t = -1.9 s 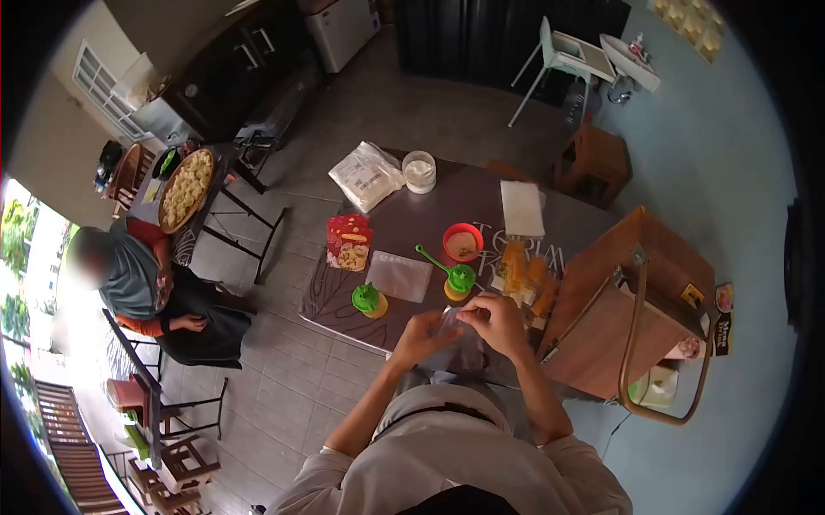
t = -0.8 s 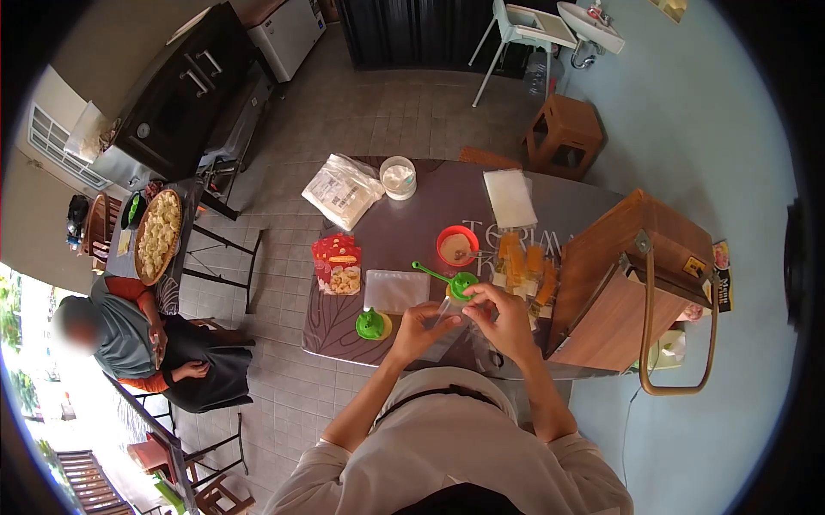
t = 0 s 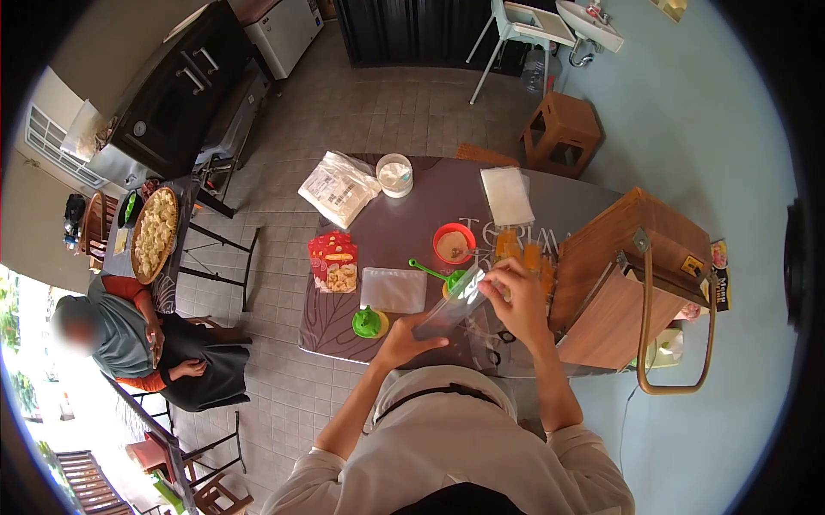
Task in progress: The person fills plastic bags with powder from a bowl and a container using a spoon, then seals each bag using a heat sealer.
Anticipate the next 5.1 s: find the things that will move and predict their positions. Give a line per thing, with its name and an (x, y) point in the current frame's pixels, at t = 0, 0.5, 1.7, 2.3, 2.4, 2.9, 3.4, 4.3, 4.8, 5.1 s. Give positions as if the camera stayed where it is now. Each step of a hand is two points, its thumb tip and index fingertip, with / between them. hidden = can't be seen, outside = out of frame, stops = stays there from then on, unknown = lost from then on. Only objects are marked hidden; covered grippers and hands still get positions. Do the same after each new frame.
small clear plastic bag: (451, 306) (451, 303) (433, 325) (419, 317) (419, 318) stops
small metal spoon: (456, 251) (456, 251) (456, 251) (463, 252) (463, 252) (464, 255) (471, 256) stops
left hand: (446, 338)/(444, 326) (423, 343)/(428, 329) (442, 326)/(436, 313) (425, 311)/(417, 302) stops
right hand: (480, 287)/(489, 284) (481, 280)/(490, 274) (455, 308)/(460, 294) (476, 249)/(475, 247) (476, 251)/(473, 248) (474, 255)/(470, 251) (484, 262)/(482, 257) stops

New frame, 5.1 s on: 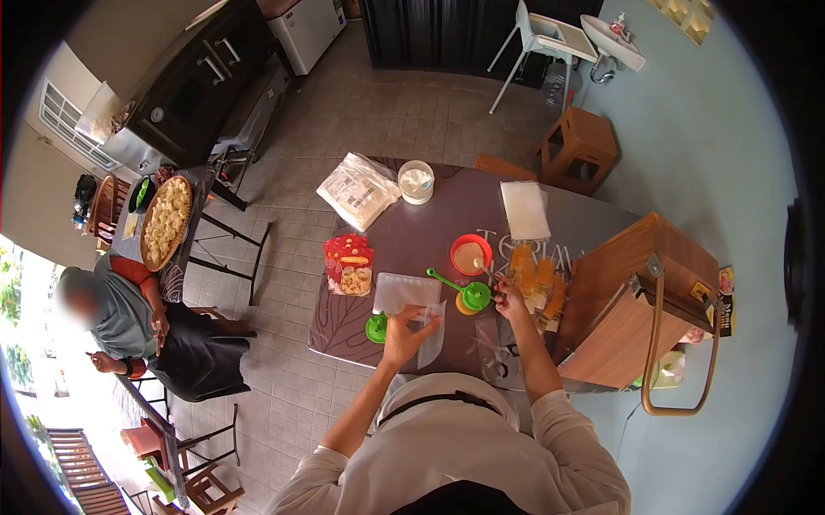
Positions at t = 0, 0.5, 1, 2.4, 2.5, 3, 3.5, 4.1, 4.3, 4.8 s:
small clear plastic bag: (433, 333) (433, 335) (433, 335) (446, 247) stops
small metal spoon: (487, 270) (489, 270) (489, 270) (505, 222) (504, 222) (501, 224) stops
left hand: (438, 323)/(432, 313) (438, 323)/(432, 314) (438, 324)/(433, 316) (464, 239)/(463, 233) (464, 239)/(464, 233) (470, 242)/(469, 234) stops
right hand: (498, 279)/(497, 274) (503, 279)/(499, 273) (504, 276)/(501, 272) (527, 225)/(518, 220) stops

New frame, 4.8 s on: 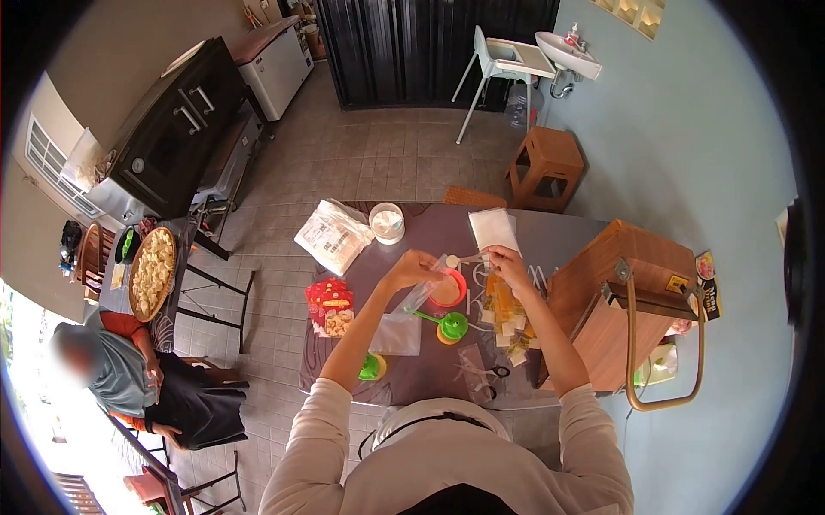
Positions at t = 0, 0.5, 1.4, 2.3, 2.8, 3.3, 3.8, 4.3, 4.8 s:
small clear plastic bag: (423, 287) (426, 284) (441, 265) (413, 263) (419, 266) (443, 250) (435, 266) (443, 268) (432, 291)
left hand: (443, 276)/(440, 272) (445, 277)/(443, 274) (440, 258)/(448, 256) (413, 254)/(417, 252) (424, 258)/(422, 240) (428, 290)/(429, 280) (427, 293)/(433, 290) (431, 312)/(418, 268) (443, 319)/(403, 268)
right hand: (489, 253)/(482, 253) (487, 253)/(478, 253) (464, 259)/(463, 254) (492, 265)/(486, 260) (430, 276)/(432, 256) (448, 243)/(443, 240) (441, 266)/(446, 257) (456, 257)/(464, 249) (441, 281)/(449, 282)

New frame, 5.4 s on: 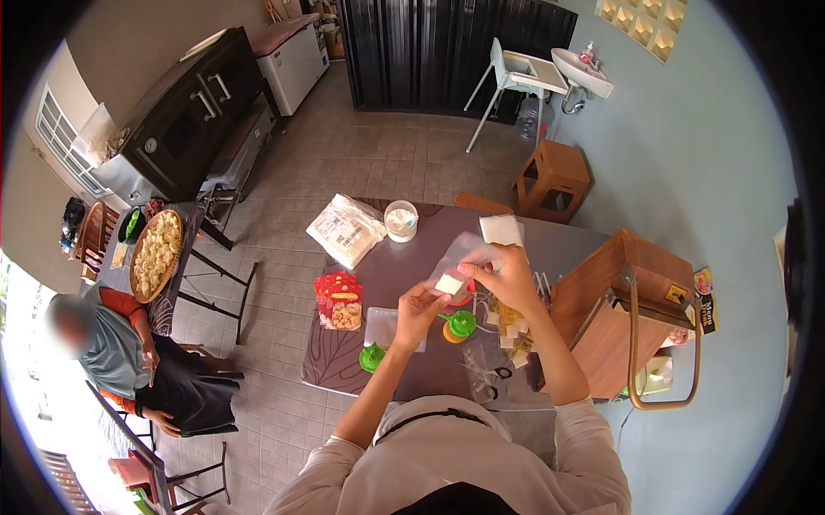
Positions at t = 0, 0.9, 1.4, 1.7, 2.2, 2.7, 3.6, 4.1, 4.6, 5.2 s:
small clear plastic bag: (458, 267) (462, 280) (455, 258) (428, 268) (371, 257) (365, 259) (363, 266) (359, 269) stops
left hand: (451, 301)/(444, 276) (449, 308)/(413, 258) (445, 298)/(443, 287) (423, 265)/(422, 255) (370, 251)/(370, 249) (363, 253)/(363, 253) (361, 261)/(360, 259) (357, 262)/(358, 262) unknown
right hand: (464, 270)/(468, 264) (470, 274)/(475, 271) (459, 265)/(463, 260) (430, 270)/(439, 262) (412, 218)/(418, 214) (404, 217)/(407, 215) (404, 213)/(404, 213) (405, 219)/(402, 219) (424, 221)/(423, 218) (423, 229)/(423, 226)

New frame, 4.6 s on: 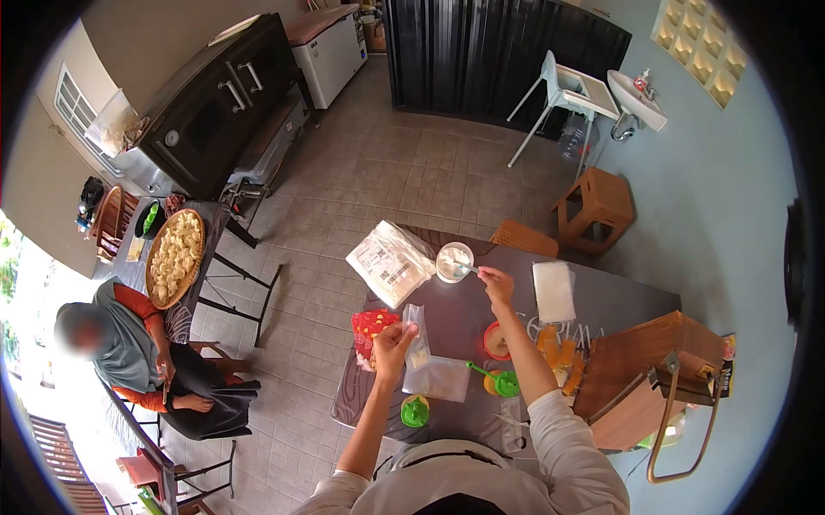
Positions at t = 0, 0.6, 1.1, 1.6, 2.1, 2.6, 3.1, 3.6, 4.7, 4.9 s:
small clear plastic bag: (415, 335) (417, 339) (416, 340) (418, 340) (423, 327) (431, 336) (453, 348) (437, 342) (497, 369) (494, 397)
white long-handled spoon: (469, 268) (469, 272) (468, 272) (469, 271) (471, 275) (475, 301) (471, 352) (498, 281) hidden hidden
right hand: (481, 270)/(479, 266) (478, 277)/(478, 273) (478, 278)/(478, 274) (478, 278)/(477, 273) (496, 273)/(489, 269) (506, 294)/(497, 291) (512, 346)/(498, 344) (526, 284)/(518, 281) (502, 389)/(504, 379) (506, 419)/(508, 410)

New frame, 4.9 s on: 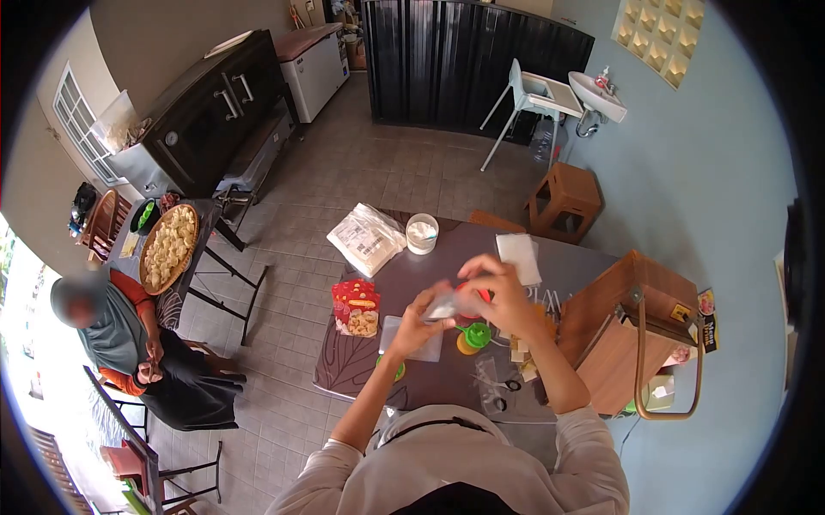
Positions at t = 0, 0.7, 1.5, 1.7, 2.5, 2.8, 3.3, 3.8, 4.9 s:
small clear plastic bag: (451, 305) (492, 320) (567, 425) (575, 448) (561, 480) (571, 458) (597, 423) (603, 428) (612, 390)
left hand: (455, 324)/(451, 293) (479, 350)/(461, 294) (490, 412)/(516, 385) (504, 437)/(524, 413) (522, 427)/(527, 407) (543, 428)/(547, 413) (571, 435)/(577, 430) (582, 437)/(585, 431) (592, 416)/(596, 414)
right hand: (460, 311)/(461, 304) (498, 324)/(505, 315) (573, 420)/(577, 415) (576, 441)/(580, 440) (568, 464)/(569, 462) (577, 448)/(579, 443) (606, 432)/(608, 427) (607, 440)/(611, 432) (645, 431)/(655, 408)

